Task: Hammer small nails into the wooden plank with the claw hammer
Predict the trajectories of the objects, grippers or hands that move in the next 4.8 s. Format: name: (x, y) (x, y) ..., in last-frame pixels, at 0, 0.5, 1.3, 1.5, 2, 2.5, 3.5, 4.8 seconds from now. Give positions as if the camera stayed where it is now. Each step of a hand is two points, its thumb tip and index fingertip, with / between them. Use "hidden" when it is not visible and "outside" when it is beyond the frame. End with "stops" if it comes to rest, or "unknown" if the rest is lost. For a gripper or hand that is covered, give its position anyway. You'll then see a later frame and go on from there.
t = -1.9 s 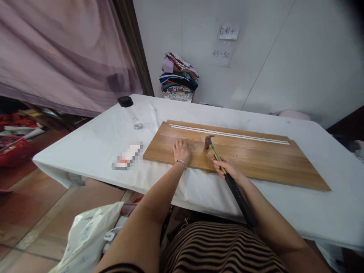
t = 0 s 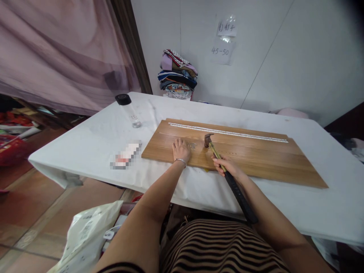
pile of small nails: (192, 146) (192, 146) (192, 145) (192, 145) hidden hidden (168, 139) (168, 139)
left hand: (187, 145)/(185, 142) (186, 145)/(185, 142) (196, 150)/(200, 147) (196, 150)/(200, 148) (185, 145)/(189, 147) (170, 139)/(174, 142) (182, 148)/(186, 149) (183, 148)/(187, 148)

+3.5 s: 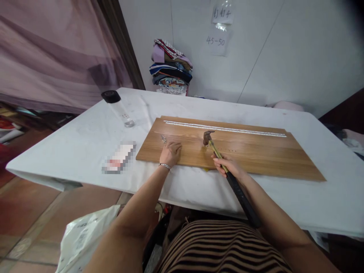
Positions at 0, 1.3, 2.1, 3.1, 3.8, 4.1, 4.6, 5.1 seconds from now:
claw hammer with black grip: (229, 176) (230, 175) (228, 175) (228, 174) (227, 174) (223, 172) (187, 175) (183, 177)
left hand: (179, 147)/(183, 147) (180, 147)/(185, 147) (180, 147)/(184, 147) (180, 147)/(183, 146) (179, 147)/(183, 147) (184, 145)/(186, 147) (197, 136)/(197, 141) (198, 143)/(197, 151)
right hand: (212, 160)/(212, 158) (212, 160)/(212, 157) (211, 160)/(211, 158) (211, 160)/(212, 157) (210, 159)/(212, 157) (208, 157)/(211, 157) (200, 160)/(198, 158) (249, 144)/(250, 144)

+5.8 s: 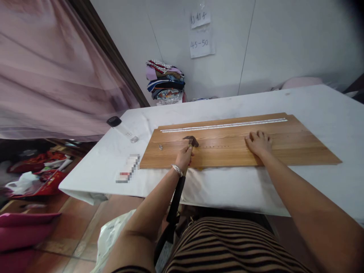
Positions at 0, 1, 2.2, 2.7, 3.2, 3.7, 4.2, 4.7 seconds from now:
right hand: (246, 137)/(249, 136) (246, 137)/(249, 136) (241, 139)/(239, 138) stops

